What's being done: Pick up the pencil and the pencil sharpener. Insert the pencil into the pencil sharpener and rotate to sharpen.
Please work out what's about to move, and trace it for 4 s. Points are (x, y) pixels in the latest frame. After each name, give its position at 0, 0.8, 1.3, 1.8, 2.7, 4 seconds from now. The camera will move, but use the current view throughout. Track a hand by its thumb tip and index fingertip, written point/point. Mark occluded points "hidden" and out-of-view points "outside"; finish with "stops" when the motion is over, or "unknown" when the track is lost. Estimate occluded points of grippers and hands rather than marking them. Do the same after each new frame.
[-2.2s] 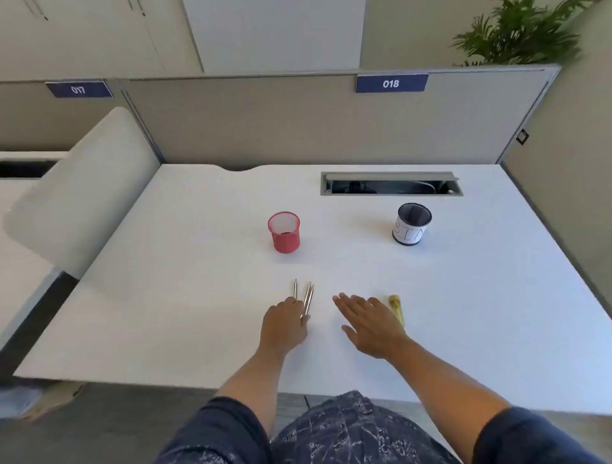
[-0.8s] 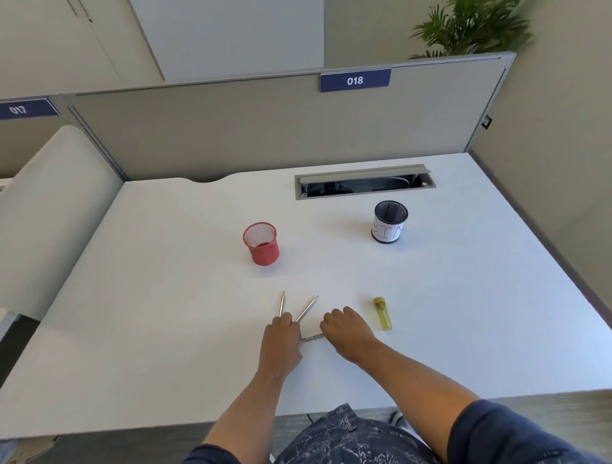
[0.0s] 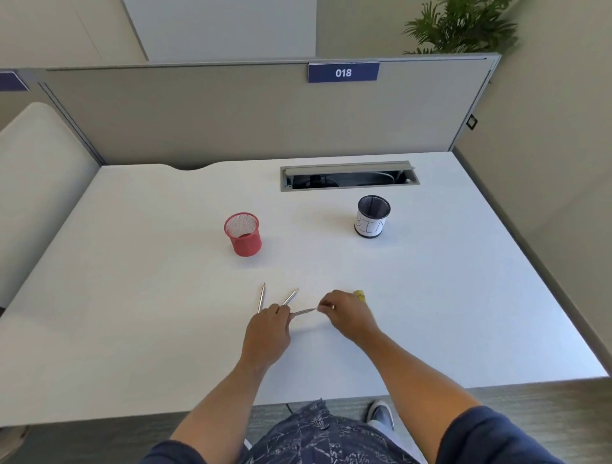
yellow pencil sharpener: (360, 296) (337, 297) (297, 320) (294, 317) (305, 308) (290, 289)
dark striped pencil: (306, 311) (288, 301) (295, 300) (294, 293) (292, 296) (349, 262)
left hand: (286, 322)/(282, 326) (296, 305)/(283, 322) (302, 305)/(295, 321) (305, 299)/(301, 314) (307, 315)/(302, 313) (289, 291)/(288, 291)
right hand: (322, 306)/(321, 310) (338, 303)/(340, 285) (304, 321)/(299, 306) (303, 299)/(300, 310) (303, 307)/(312, 315) (336, 254)/(332, 248)

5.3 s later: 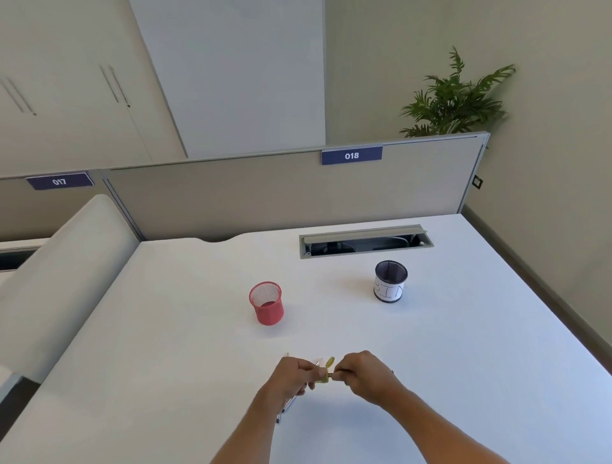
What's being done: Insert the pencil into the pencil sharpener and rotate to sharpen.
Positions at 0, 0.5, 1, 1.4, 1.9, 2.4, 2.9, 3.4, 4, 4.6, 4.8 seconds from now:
yellow pencil sharpener: (324, 373) (321, 388) (320, 387) (319, 385) (318, 383) (326, 390) (317, 390) (321, 386) stops
dark striped pencil: (342, 374) (341, 385) (346, 382) (349, 379) (354, 376) (346, 400) (350, 383) (334, 391) (338, 379) (337, 391) (342, 395)
left hand: (327, 375)/(325, 382) (320, 384)/(307, 384) unknown
right hand: (336, 375)/(339, 383) (337, 390)/(340, 384) unknown

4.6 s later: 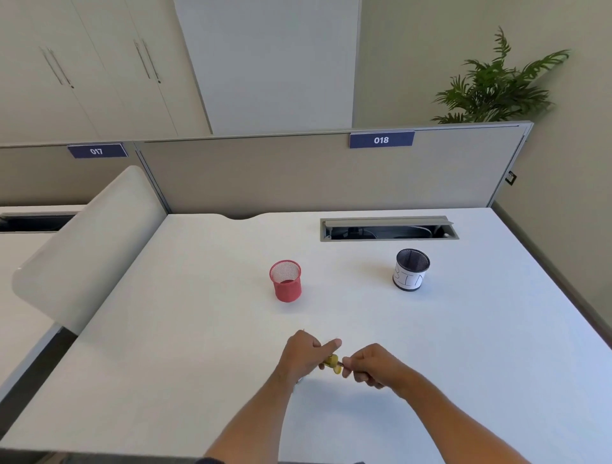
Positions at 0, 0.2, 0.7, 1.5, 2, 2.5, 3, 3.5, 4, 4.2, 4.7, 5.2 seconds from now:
yellow pencil sharpener: (331, 362) (334, 361) (331, 357) (339, 353) (338, 366) (333, 358) (334, 348) (337, 343) (326, 343) (329, 342) (330, 341) (333, 344)
dark striped pencil: (352, 368) (356, 373) (354, 360) (370, 352) (361, 377) (358, 357) (355, 355) (353, 351) (360, 333) (361, 336) (352, 348) (367, 339)
left hand: (339, 340)/(320, 368) (341, 343)/(313, 359) (331, 334)/(311, 353) (336, 349)/(334, 361) (335, 372)/(334, 368) (331, 349)/(332, 362) (336, 352)/(332, 349) (336, 348)/(329, 349) (328, 329)/(328, 353) (329, 330)/(332, 346) (336, 350)/(331, 342) (332, 336)/(334, 349)
right hand: (343, 359)/(347, 377) (343, 370)/(348, 372) (348, 357)/(347, 367) (357, 358)/(355, 356) (350, 370)/(351, 388) (348, 356)/(349, 359) (347, 359)/(351, 355) (343, 343)/(348, 359) (345, 338)/(344, 340) (343, 338)/(344, 340) (342, 341)/(347, 356) (348, 341)/(348, 343)

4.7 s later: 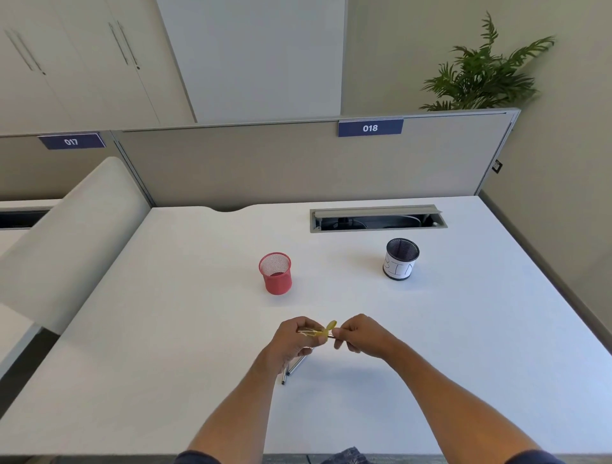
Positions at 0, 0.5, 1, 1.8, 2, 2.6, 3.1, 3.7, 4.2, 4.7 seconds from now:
yellow pencil sharpener: (321, 333) (324, 336) (329, 345) (324, 345) (320, 346) (326, 344) (328, 339) (321, 337) (328, 341) (325, 353)
dark striped pencil: (343, 339) (358, 329) (348, 350) (343, 350) (344, 340) (343, 349) (346, 342) (343, 334) (342, 350) (348, 348)
left hand: (327, 341)/(322, 333) (322, 327)/(325, 340) (328, 341)/(324, 352) (330, 351)/(326, 347) (323, 330)/(318, 356) (330, 354)/(326, 348) (327, 343)/(321, 349) (322, 322)/(322, 348) (327, 352)/(326, 345) (328, 338)/(324, 362)
right hand: (333, 332)/(338, 347) (339, 332)/(339, 334) (337, 359)/(345, 353) (336, 353)/(342, 352) (338, 346)/(339, 345) (337, 350)/(343, 355) (338, 341)/(342, 348) (336, 338)/(340, 338) (334, 342)/(341, 360) (338, 353)/(342, 350)

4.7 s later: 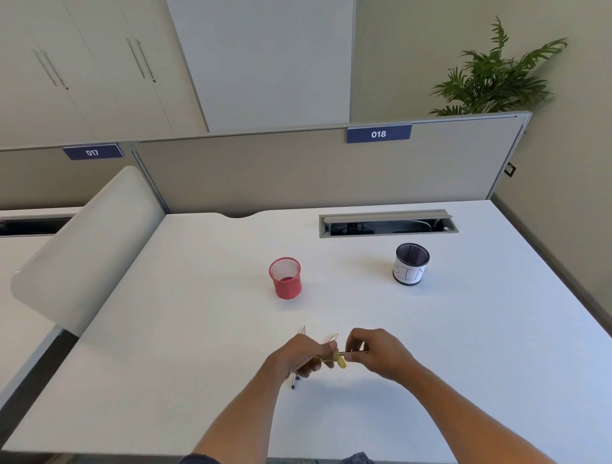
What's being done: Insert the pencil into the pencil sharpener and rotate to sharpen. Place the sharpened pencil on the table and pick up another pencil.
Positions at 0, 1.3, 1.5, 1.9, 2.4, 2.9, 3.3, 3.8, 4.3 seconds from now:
yellow pencil sharpener: (335, 357) (340, 344) (335, 349) (339, 340) (335, 340) (323, 329) (320, 317) (320, 309) (317, 316)
dark striped pencil: (358, 352) (358, 347) (362, 364) (373, 358) (399, 336) (439, 356) (432, 352) (430, 346) (430, 346)
dark striped pencil: (313, 361) (313, 361) (313, 361) (313, 361) (313, 361) (313, 361) (313, 361) (316, 326) (341, 329)
left hand: (337, 343)/(333, 366) (341, 352)/(334, 353) (340, 362)/(337, 351) (341, 346)/(336, 351) (339, 345)/(335, 351) (327, 334)/(325, 336) (320, 320)/(321, 323) (317, 309)/(321, 313) (315, 316)/(319, 320)
right hand: (348, 357)/(352, 355) (350, 348)/(358, 359) (349, 351)/(353, 371) (364, 348)/(361, 357) (396, 341)/(395, 342) (444, 353)/(437, 354) (432, 345)/(434, 343) (336, 376)/(323, 351) (345, 360)/(347, 361)

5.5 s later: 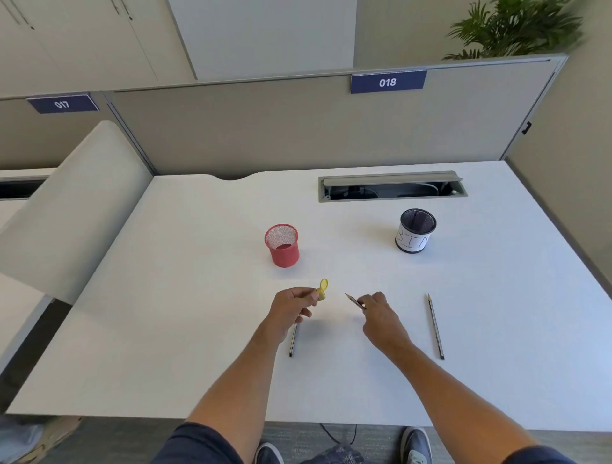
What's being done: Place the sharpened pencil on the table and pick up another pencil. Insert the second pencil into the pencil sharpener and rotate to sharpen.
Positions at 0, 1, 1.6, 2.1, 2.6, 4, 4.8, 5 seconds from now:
yellow pencil sharpener: (319, 292) (325, 301) (329, 301) (327, 303) (324, 300) (326, 305) (324, 303) (320, 307)
dark striped pencil: (363, 307) (357, 306) (352, 308) (349, 312) (344, 310) (347, 312) (344, 312) (342, 324)
left hand: (317, 294)/(321, 297) (319, 295)/(322, 308) (330, 308)/(328, 308) (326, 301)/(323, 310) (326, 311)/(322, 306) (327, 312)/(321, 313) (325, 312)/(321, 308) (323, 318)/(321, 308)
right hand: (375, 317)/(362, 305) (355, 302)/(340, 299) (348, 300)/(347, 304) (342, 311)/(344, 307) (339, 301)/(344, 312) (340, 306)/(345, 314) (339, 305)/(345, 315) (336, 306)/(341, 323)

